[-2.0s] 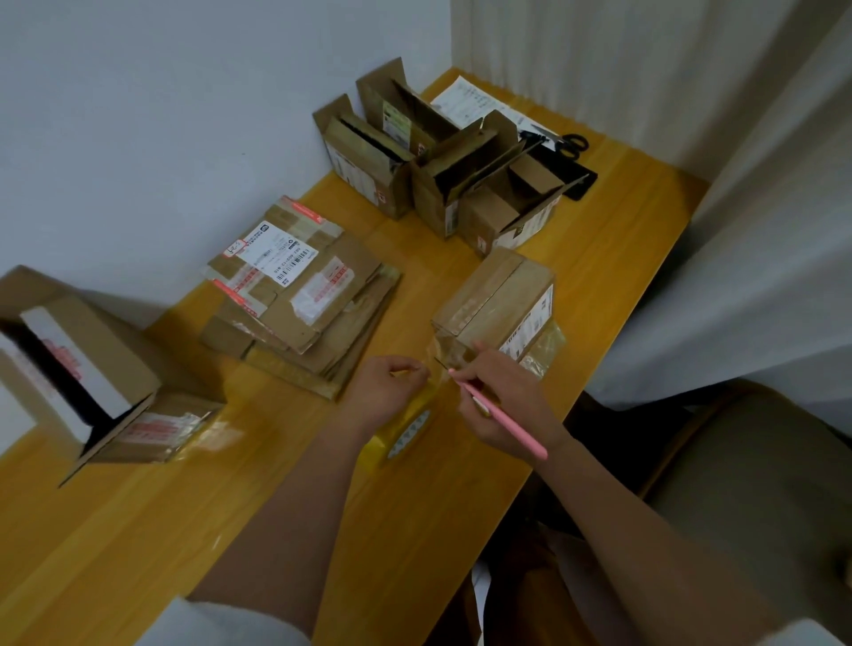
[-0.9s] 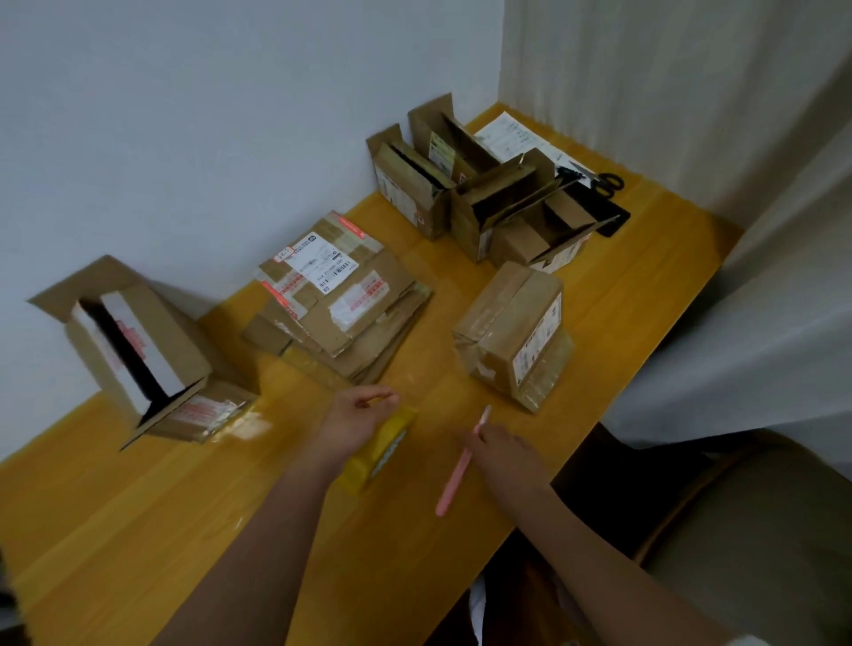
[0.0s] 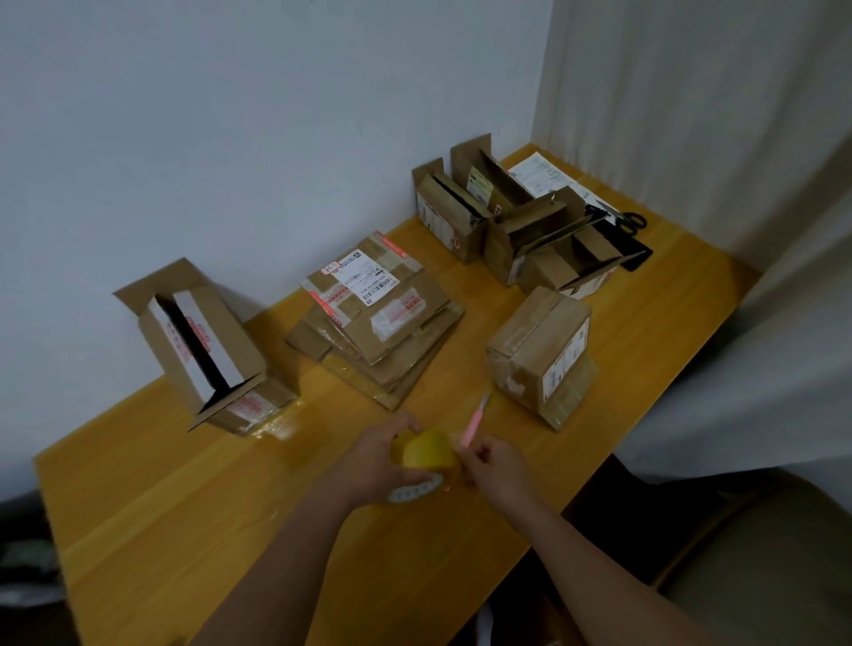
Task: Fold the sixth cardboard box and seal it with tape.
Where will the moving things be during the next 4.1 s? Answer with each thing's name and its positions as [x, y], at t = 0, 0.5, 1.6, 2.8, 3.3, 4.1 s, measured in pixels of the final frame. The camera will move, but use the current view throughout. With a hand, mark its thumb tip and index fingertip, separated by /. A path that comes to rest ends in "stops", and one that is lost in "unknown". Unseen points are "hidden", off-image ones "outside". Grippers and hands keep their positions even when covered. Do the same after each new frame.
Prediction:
small taped cardboard box: [542, 352] [542, 352] [542, 352] [549, 345] [555, 368] [554, 372]
yellow tape roll: [421, 464] [526, 449] [454, 494] hidden [453, 487] [453, 487]
left hand: [437, 473]/[428, 432] [523, 469]/[513, 425] [453, 516]/[434, 474] [501, 330]/[504, 354] [504, 351]/[506, 360] [499, 363]/[461, 349]
right hand: [457, 443]/[465, 464] [564, 450]/[564, 466] [480, 484]/[511, 498] [571, 300]/[582, 285] [583, 330]/[591, 338] [584, 337]/[598, 326]

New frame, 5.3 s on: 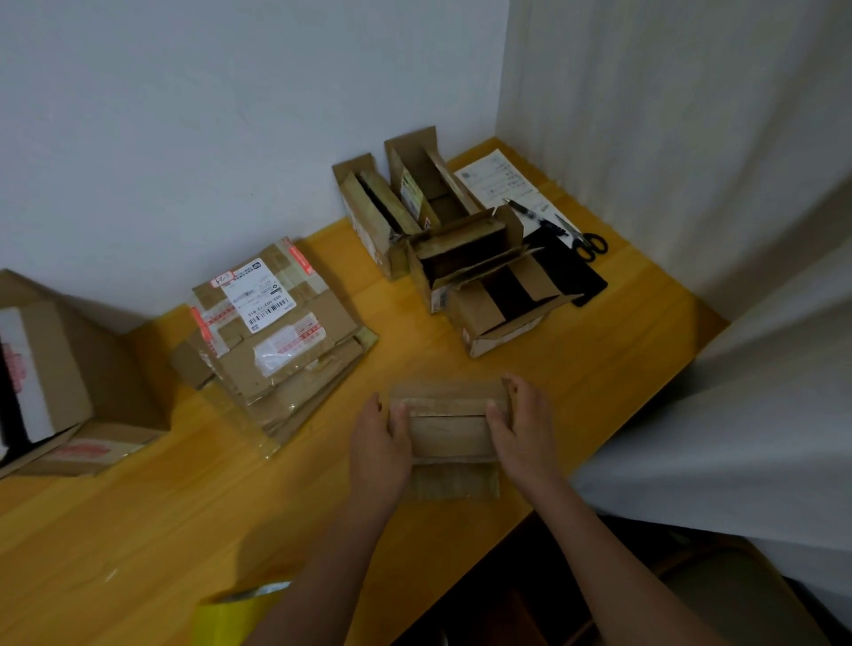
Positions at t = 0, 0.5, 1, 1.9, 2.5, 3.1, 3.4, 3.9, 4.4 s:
small taped cardboard box: [447, 429] [445, 432] [448, 432] [572, 417] [578, 359] [687, 281] stops
yellow tape roll: [240, 619] [240, 619] [240, 619] [240, 619] [240, 619] [262, 645] outside [384, 546] [583, 429]
left hand: [400, 397]/[380, 387] [393, 398]/[411, 402] [401, 393]/[414, 390] [496, 399]/[487, 381] [353, 447]/[350, 437] [321, 610]/[299, 566] [309, 622]/[295, 583] [426, 519]/[424, 445] [600, 431]/[590, 352]
right hand: [489, 397]/[502, 367] [487, 395]/[485, 375] [484, 384]/[481, 394] [615, 429]/[626, 446] [602, 410]/[611, 424] [346, 566]/[347, 550] [344, 566]/[331, 556] [470, 490]/[470, 450] [616, 430]/[628, 389]

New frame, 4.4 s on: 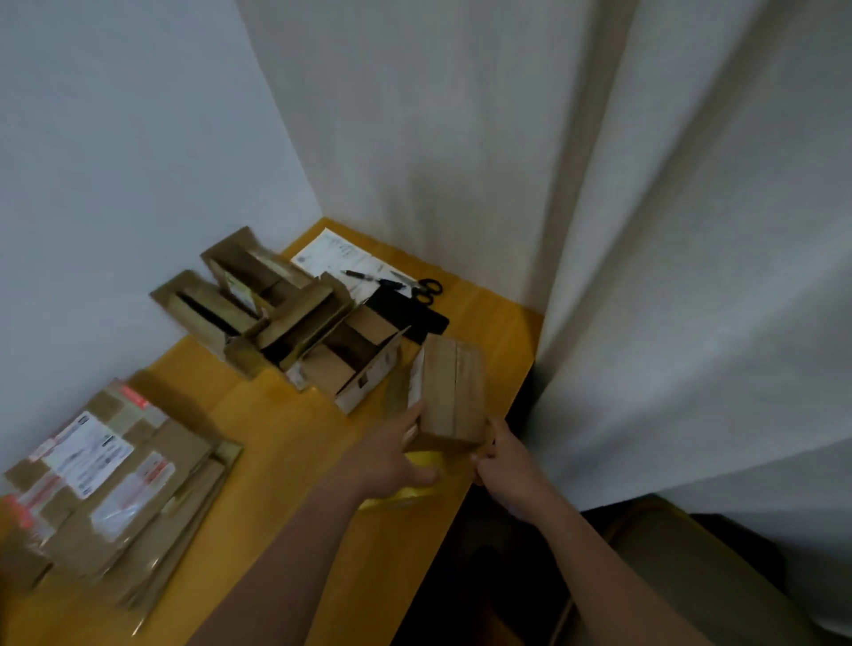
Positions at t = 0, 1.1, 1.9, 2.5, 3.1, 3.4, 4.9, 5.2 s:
small taped cardboard box: [447, 390] [447, 390] [447, 390] [447, 390] [447, 390] [447, 390] [506, 316] [499, 343]
yellow tape roll: [402, 480] [432, 302] [404, 285] [408, 269] [410, 270] [418, 259] [441, 317] [438, 381]
left hand: [441, 467]/[422, 395] [475, 310]/[454, 314] [469, 295]/[458, 295] [458, 287]/[456, 291] [464, 292]/[467, 289] [464, 286]/[467, 286] [483, 326]/[473, 324] [482, 366]/[465, 367]
right hand: [468, 456]/[473, 412] [505, 360]/[498, 359] [525, 332]/[519, 332] [519, 330]/[516, 328] [516, 335]/[511, 331] [514, 343]/[522, 337] [526, 328]/[522, 349] [534, 359]/[526, 383]

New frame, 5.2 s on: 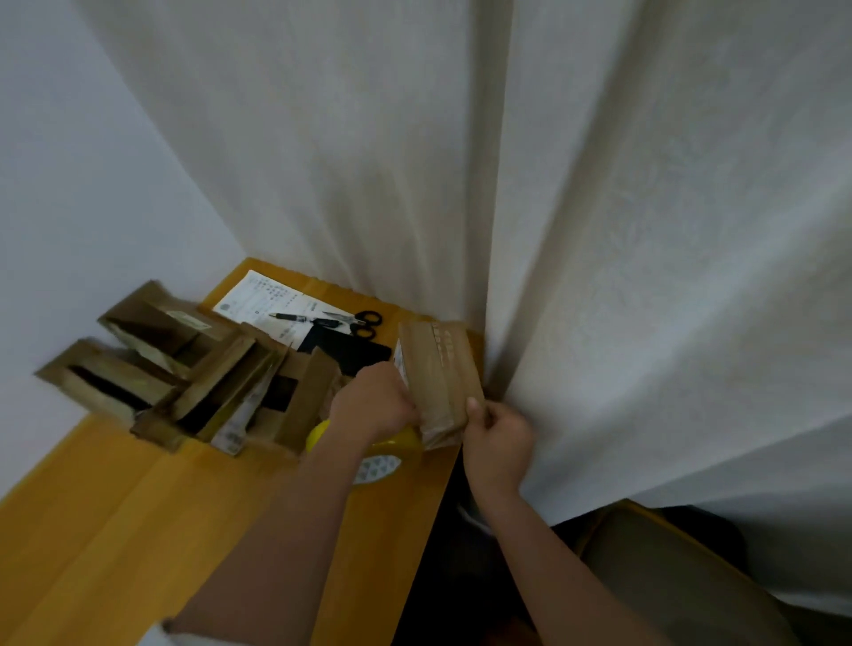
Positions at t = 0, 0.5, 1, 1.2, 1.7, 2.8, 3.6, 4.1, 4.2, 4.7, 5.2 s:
small taped cardboard box: [438, 381] [335, 578] outside [120, 629] [119, 614] [118, 619] [128, 637] [128, 637] [128, 637] [128, 637] [105, 639]
yellow tape roll: [362, 453] outside outside outside outside outside outside outside outside outside outside
left hand: [420, 412]/[402, 415] outside outside outside outside outside outside outside outside outside outside
right hand: [473, 397]/[469, 424] [402, 604]/[387, 637] [191, 643]/outside [165, 621]/outside outside/[148, 640] outside/[159, 629] outside outside outside outside outside

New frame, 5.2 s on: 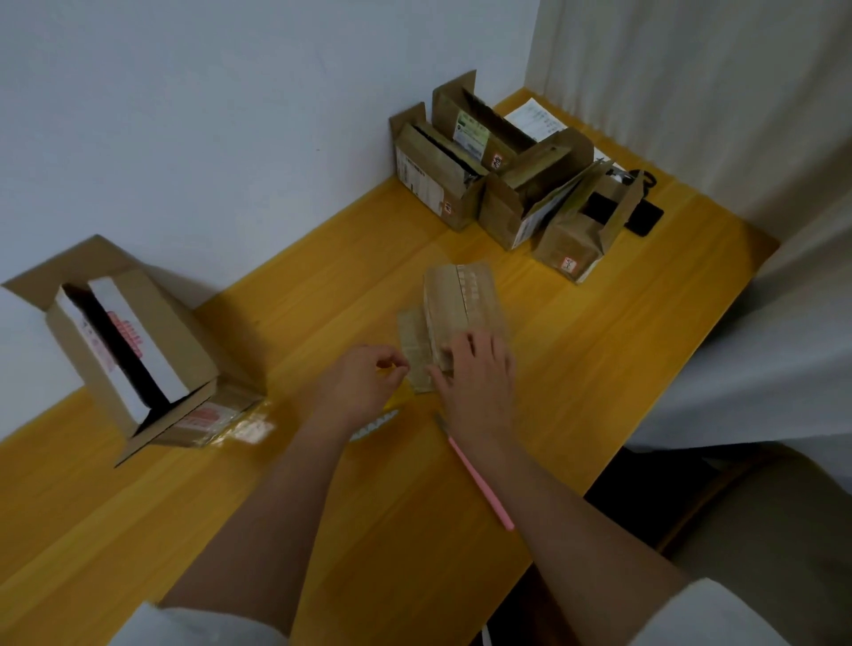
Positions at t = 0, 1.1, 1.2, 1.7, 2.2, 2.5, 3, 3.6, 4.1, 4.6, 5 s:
yellow tape roll: [375, 410] [336, 438] [325, 445] [263, 479] [281, 482] stops
left hand: [405, 360]/[409, 366] [349, 502]/[323, 393] [331, 494]/[317, 419] [341, 499]/[344, 422] [392, 411]/[388, 395] [473, 333]/[469, 379] [459, 347]/[459, 361] [475, 376]/[464, 378] [449, 376]/[454, 364] [448, 377]/[449, 374] [465, 347]/[450, 378]
right hand: [430, 366]/[449, 353] [384, 423]/[389, 442] [375, 429]/[380, 447] [376, 463]/[393, 488] [486, 382]/[490, 406] [535, 333]/[521, 356] [498, 332]/[508, 352] [473, 370]/[506, 356] [504, 364]/[499, 348] [510, 359]/[508, 342] [519, 351]/[508, 333]

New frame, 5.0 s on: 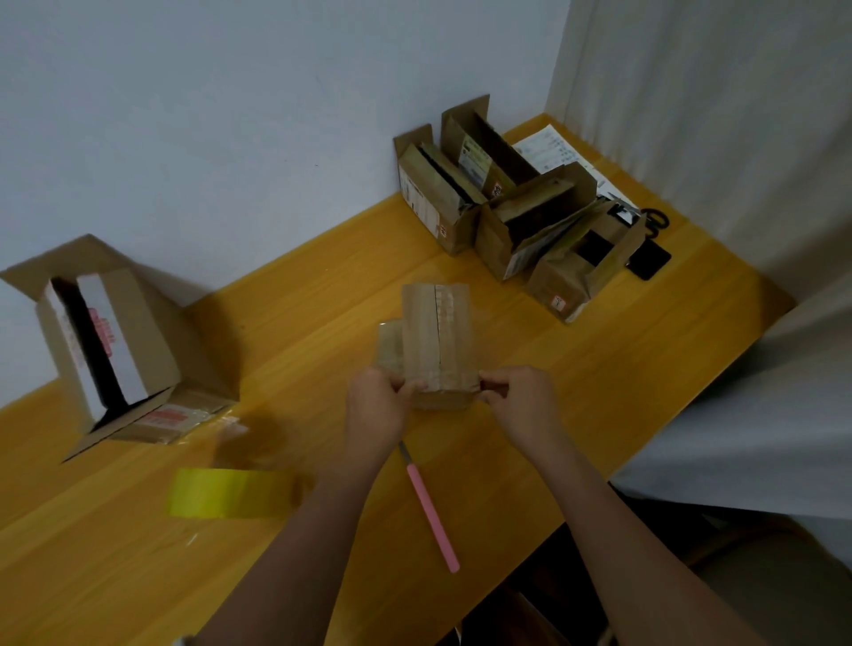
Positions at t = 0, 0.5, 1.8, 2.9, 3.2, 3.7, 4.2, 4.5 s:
yellow tape roll: [230, 493] [230, 493] [230, 493] [251, 486] [250, 497] [260, 501] [335, 439] [347, 408]
left hand: [428, 380]/[408, 411] [425, 377]/[405, 396] [430, 341]/[390, 298] [291, 437]/[274, 431] [275, 485]/[270, 468] [263, 483]/[256, 478] [359, 414]/[333, 409] [400, 386]/[378, 372]
right hand: [484, 391]/[476, 370] [482, 377]/[483, 371] [479, 316]/[507, 290] [407, 405]/[384, 399] [331, 478]/[317, 454] [337, 470]/[335, 473] [447, 407]/[446, 406] [488, 365]/[492, 359]

